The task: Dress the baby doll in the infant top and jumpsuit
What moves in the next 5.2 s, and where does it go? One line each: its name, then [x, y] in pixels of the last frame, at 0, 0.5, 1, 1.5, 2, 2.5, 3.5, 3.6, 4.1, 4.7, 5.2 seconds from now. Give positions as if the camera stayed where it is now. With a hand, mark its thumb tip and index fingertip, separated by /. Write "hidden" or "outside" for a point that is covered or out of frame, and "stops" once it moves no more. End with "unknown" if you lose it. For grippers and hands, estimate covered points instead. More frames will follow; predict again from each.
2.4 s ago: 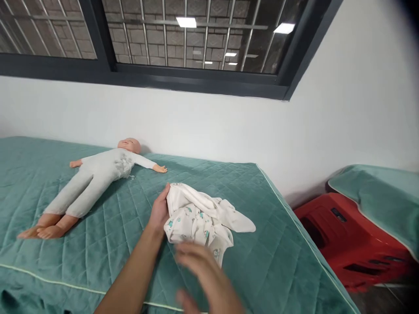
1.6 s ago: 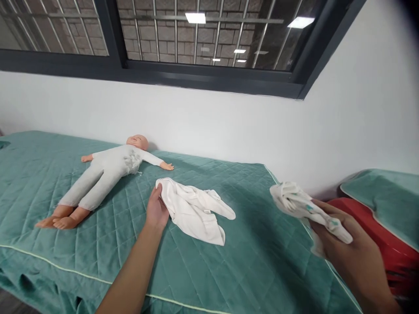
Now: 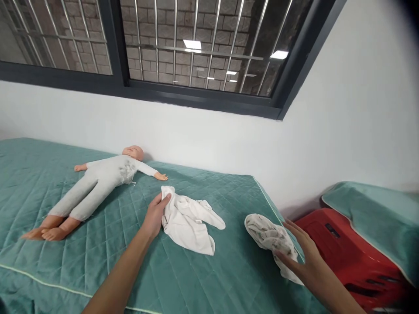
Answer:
white infant top: [189, 222] [189, 228] [182, 203] [197, 237] [189, 239] [191, 215] [191, 208] stops
left hand: [173, 194]/[174, 193] [214, 186]/[206, 195] [141, 177]/[153, 173] [147, 188]/[148, 187] [180, 210]/[179, 205] [185, 194]/[180, 180] [183, 189]/[179, 180] [182, 189]/[179, 181] [182, 186]/[179, 180] [182, 187]/[177, 182] [182, 194]/[175, 188]
right hand: [276, 248]/[281, 224] [205, 188]/[197, 184] [237, 184]/[225, 183] [248, 204]/[235, 197] [198, 216]/[202, 210] [197, 196]/[206, 186] [196, 192]/[204, 182] [196, 191]/[204, 182] [196, 191]/[205, 182] [197, 190]/[205, 184] [194, 195]/[193, 189]

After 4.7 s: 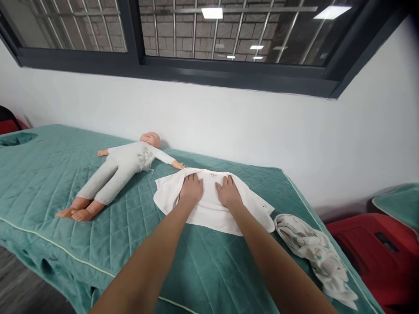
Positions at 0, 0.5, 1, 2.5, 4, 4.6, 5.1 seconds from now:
white infant top: [209, 201] [211, 202] [212, 199] [220, 201] [210, 204] [212, 205] [204, 204]
left hand: [201, 179]/[196, 172] [201, 186]/[193, 178] [199, 204]/[196, 203] [158, 177]/[159, 170] [165, 176]/[164, 181] stops
right hand: [218, 182]/[226, 177] [214, 188]/[213, 181] [219, 217]/[218, 209] [185, 187]/[192, 177] [262, 203]/[269, 209] [259, 188]/[259, 185] [207, 186]/[216, 179]

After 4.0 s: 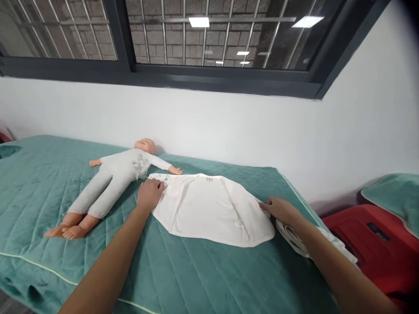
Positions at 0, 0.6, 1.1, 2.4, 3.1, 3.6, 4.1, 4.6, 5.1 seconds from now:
baby doll: [121, 168] [121, 168] [121, 168] [121, 168] [121, 168] [121, 168] [125, 165] [132, 154] [204, 183]
left hand: [162, 182]/[161, 188] [162, 181]/[161, 187] [162, 181]/[161, 187] [161, 180]/[160, 187] [158, 179]/[157, 187] [109, 174]/[110, 170] [106, 166]/[111, 173] [114, 159]/[123, 164] [192, 189]/[194, 184]
right hand: [261, 203]/[268, 208] [256, 188]/[257, 185] [206, 190]/[214, 182] [177, 205]/[181, 191] [213, 200]/[216, 190] [166, 164]/[172, 158] [136, 146]/[146, 147] [144, 132]/[165, 128] [211, 156]/[224, 152]

